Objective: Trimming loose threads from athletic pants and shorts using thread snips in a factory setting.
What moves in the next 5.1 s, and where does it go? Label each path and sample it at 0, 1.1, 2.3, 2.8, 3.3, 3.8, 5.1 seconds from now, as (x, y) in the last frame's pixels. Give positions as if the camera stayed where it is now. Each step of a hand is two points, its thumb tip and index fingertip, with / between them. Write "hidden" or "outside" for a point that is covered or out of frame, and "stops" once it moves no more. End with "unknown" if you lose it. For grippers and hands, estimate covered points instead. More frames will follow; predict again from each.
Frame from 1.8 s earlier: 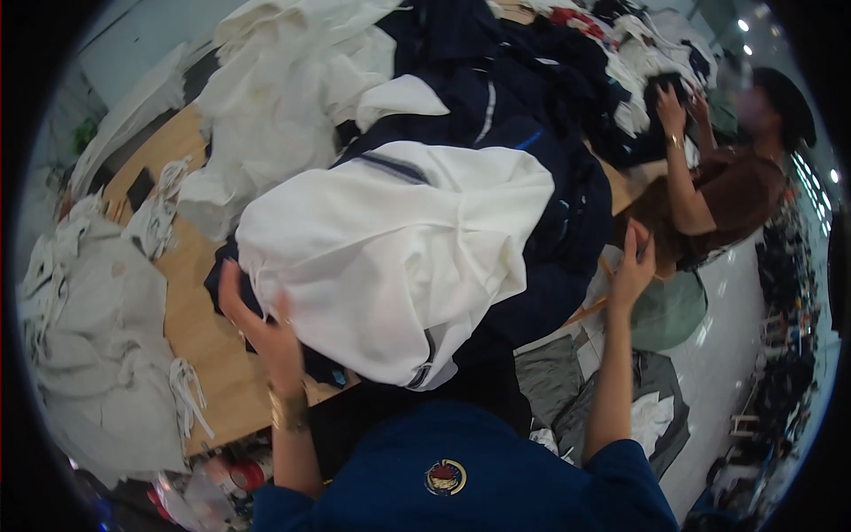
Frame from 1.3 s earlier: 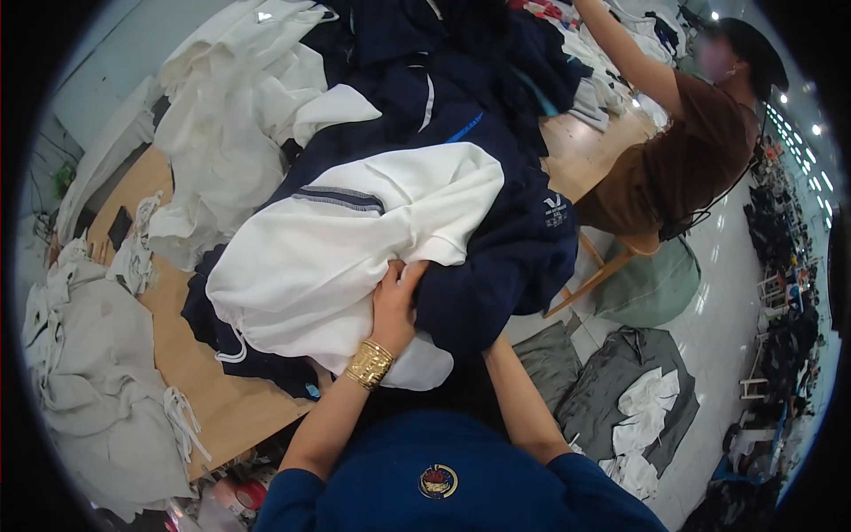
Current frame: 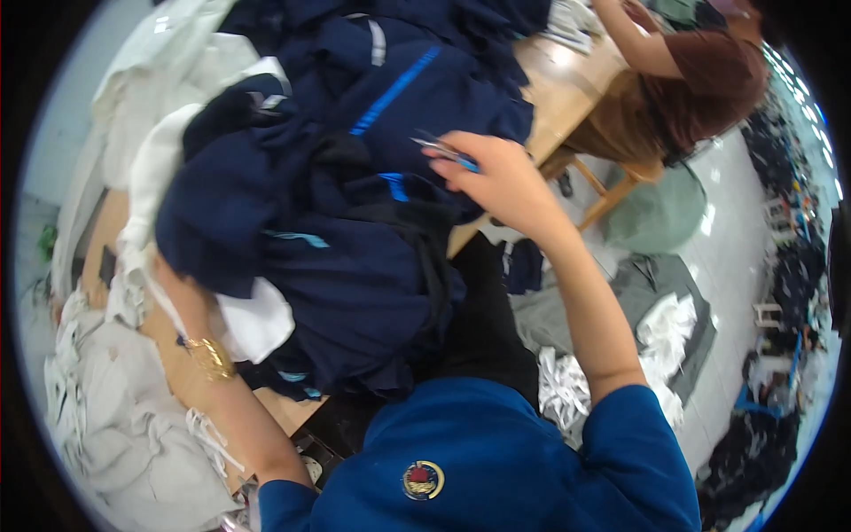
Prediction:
white athletic shorts with drawstring: (160, 226) (151, 204) stops
blue-handled thread snips: (449, 156) (310, 178) (277, 176) (272, 181) (291, 198) (288, 226) (445, 170)
navy garment with XXL logo print: (253, 206) (273, 205) (268, 210) (273, 211) (271, 211) (262, 212) (250, 206)
left hand: (187, 261)/(159, 241) (246, 200)/(246, 188) (223, 210)/(217, 209) (242, 226)/(231, 215) (241, 231)/(232, 217) (236, 243)/(225, 235) (456, 393)/(471, 377)
right hand: (440, 167)/(441, 156) (280, 218)/(285, 205) (252, 199)/(257, 193) (254, 203)/(256, 202) (260, 218)/(267, 197) (281, 251)/(287, 214) (434, 168)/(450, 156)

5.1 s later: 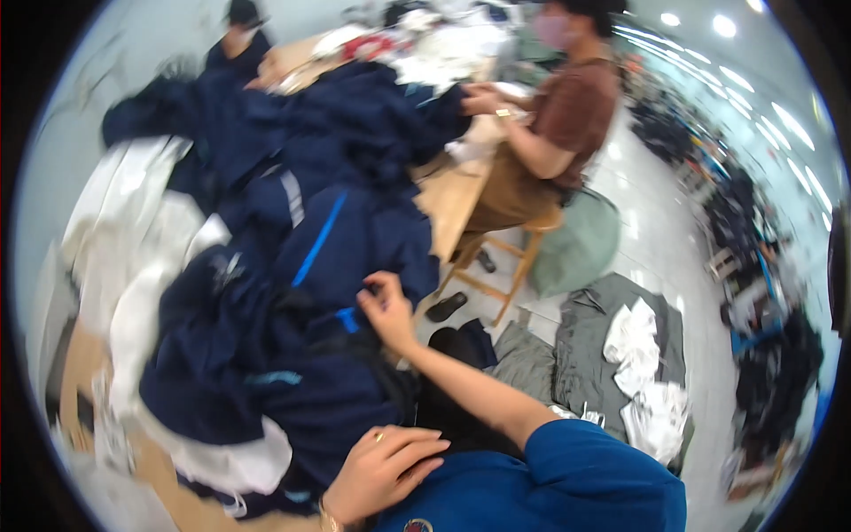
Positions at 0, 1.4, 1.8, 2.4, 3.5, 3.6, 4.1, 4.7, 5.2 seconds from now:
blue-handled thread snips: (374, 293) (385, 297) (391, 294) (388, 299) (380, 299) (380, 296) (384, 290) (380, 290) (580, 317)
navy garment with gray stripe: (473, 343) (473, 343) (473, 343) (473, 343) hidden hidden hidden hidden (477, 366)
left hand: (436, 465)/(442, 448) (435, 457)/(445, 444) (432, 454)/(445, 439) (441, 461)/(456, 449) (490, 448)/(498, 444) (489, 429)/(495, 428) (419, 395)/(424, 392) (419, 379)/(423, 378) (486, 363)/(480, 345)
right hand: (364, 293)/(374, 279) (373, 291)/(374, 283) (378, 291)/(380, 287) (376, 292)/(377, 286) (369, 294)/(371, 287) (371, 291)/(373, 284) (370, 288)/(374, 280) (373, 284)/(376, 277) (581, 275)/(566, 274)

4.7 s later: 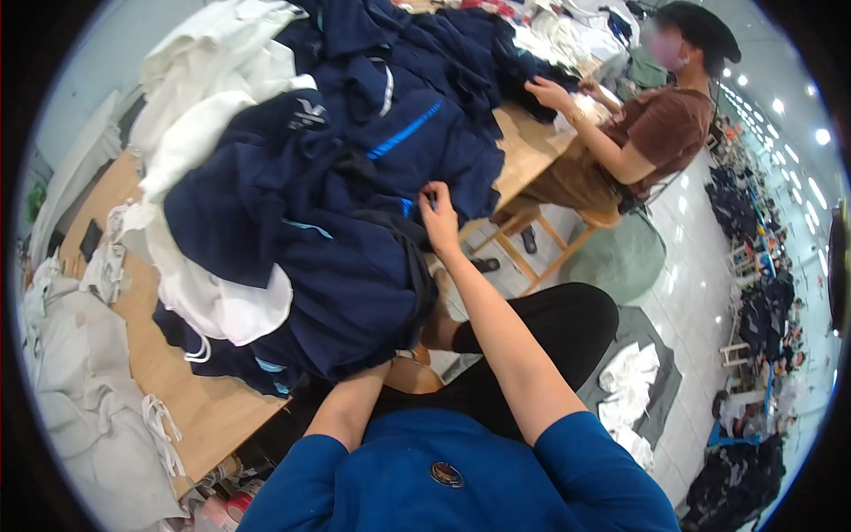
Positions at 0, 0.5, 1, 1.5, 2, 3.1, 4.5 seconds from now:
white athletic shorts with drawstring: (162, 233) (162, 233) (162, 233) (162, 233) (194, 269) (203, 252) (275, 183)
blue-handled thread snips: (432, 201) (618, 272) (548, 145) (507, 197) (363, 147) (320, 334) (444, 64)
navy garment with XXL logo print: (259, 199) (259, 199) (259, 199) (259, 199) (252, 198) (269, 348) (269, 348)
navy garment with gray stripe: hidden (506, 286) (407, 25) (352, 56) stops
left hand: (428, 311)/(432, 312) (524, 270)/(525, 252) outside (223, 156)/(233, 137) (176, 234)/(158, 214) (203, 280)/(197, 269) (199, 251)/(187, 241)
right hand: (427, 193)/(432, 188) (631, 231)/(618, 225) (509, 135)/(493, 134) (478, 201)/(469, 203) (323, 149)/(343, 151) (307, 333)/(296, 305) (424, 80)/(423, 85)

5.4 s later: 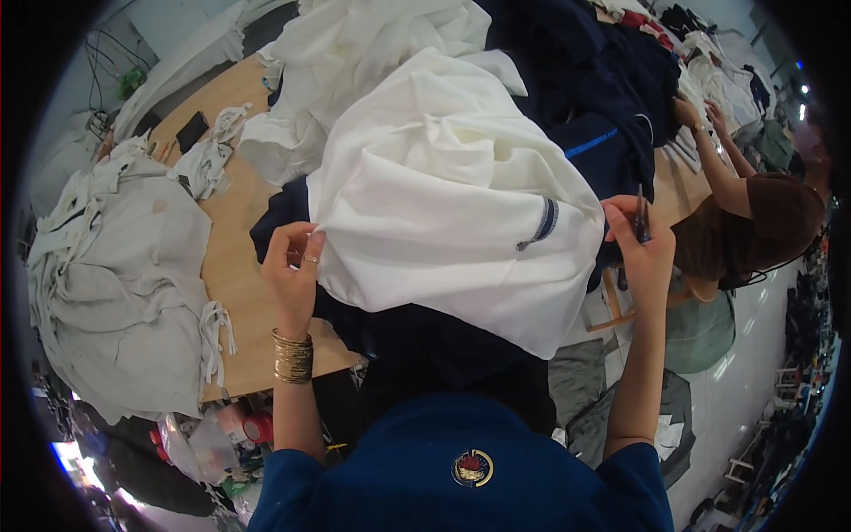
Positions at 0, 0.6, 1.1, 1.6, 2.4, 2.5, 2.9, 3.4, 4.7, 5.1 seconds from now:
white athletic shorts with drawstring: (452, 213) (464, 189) (451, 223) (436, 218) (455, 247) (445, 232) (511, 253) (521, 251) (470, 268) (464, 234)
blue-handled thread snips: (642, 219) (691, 140) (650, 202) (619, 95) (613, 208) (590, 206) (639, 221) (673, 220) (494, 135) (392, 288)
left hand: (318, 234)/(312, 231) (296, 250)/(289, 243) (346, 214)/(306, 171) (301, 202)/(301, 198) (423, 224)/(412, 215) (528, 297)/(548, 266) (369, 265)/(372, 247) (442, 272)/(448, 270) (318, 267)/(306, 261) (335, 278)/(336, 277)
right hand: (612, 209)/(609, 206) (654, 110)/(649, 100) (618, 189)/(617, 178) (573, 82)/(573, 68) (581, 208)/(574, 160) (550, 212)/(554, 163) (613, 202)/(618, 183) (635, 195)/(645, 172) (480, 133)/(479, 114) (363, 288)/(362, 275)

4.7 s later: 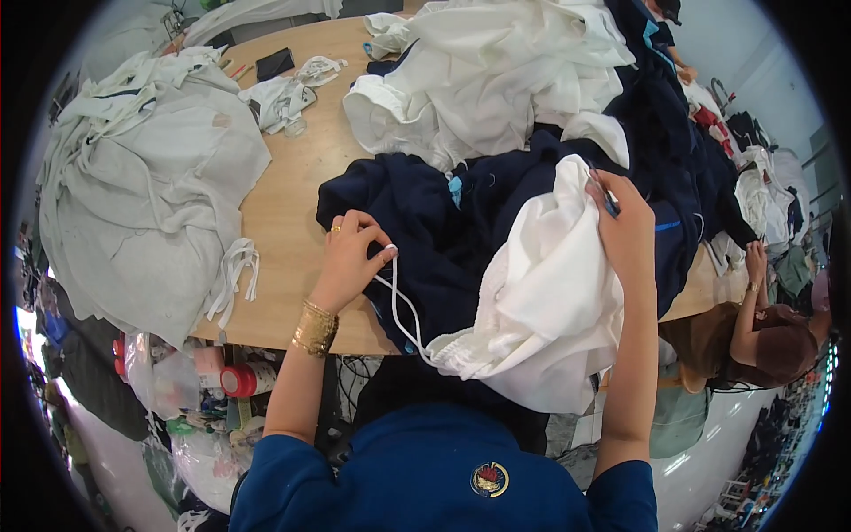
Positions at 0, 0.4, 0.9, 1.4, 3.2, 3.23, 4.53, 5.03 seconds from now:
white athletic shorts with drawstring: (545, 299) (568, 269) (581, 281) (579, 278) (583, 290) (582, 289) (563, 295) (609, 247)
blue-handled thread snips: (605, 197) (506, 295) (500, 267) (501, 266) (466, 251) (464, 251) (670, 226) (661, 278)
left hand: (391, 247)/(381, 236) (432, 265)/(429, 265) (443, 266)/(446, 271) (436, 264)/(433, 263) (416, 250)/(416, 255) (415, 250)/(415, 254) (430, 323)/(432, 284) (506, 215)/(560, 183)
right hand: (596, 191)/(599, 174) (476, 285)/(482, 273) (474, 277)/(483, 259) (488, 278)/(497, 263) (451, 275)/(466, 267) (448, 276)/(464, 266) (648, 220)/(660, 195) (758, 39)/(747, 42)

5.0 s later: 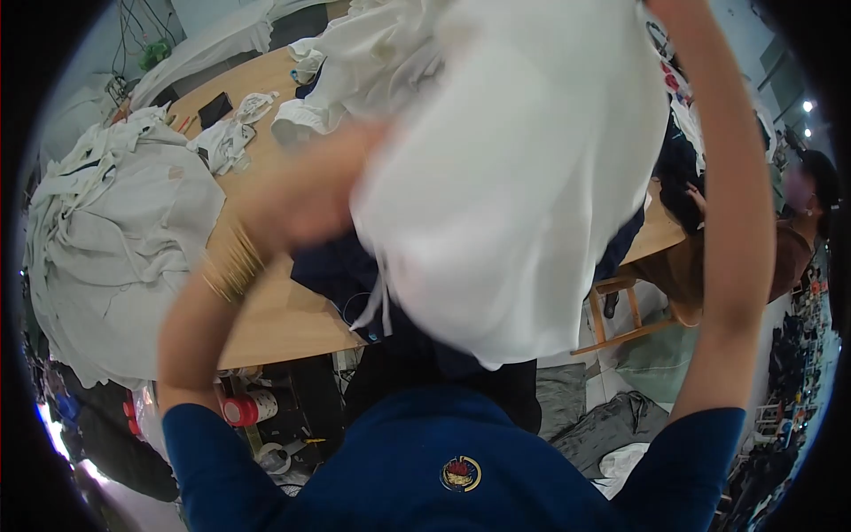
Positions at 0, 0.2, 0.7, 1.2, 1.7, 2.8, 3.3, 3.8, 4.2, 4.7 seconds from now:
white athletic shorts with drawstring: (512, 186) (468, 55) (453, 196) (442, 200) (430, 207) (440, 208) (432, 192) (415, 206) (547, 324) (609, 313)
blue-handled thread snips: (589, 204) (593, 226) (597, 264) (584, 220) (598, 224) (404, 260) (424, 249) (608, 223) (626, 278) (785, 259)

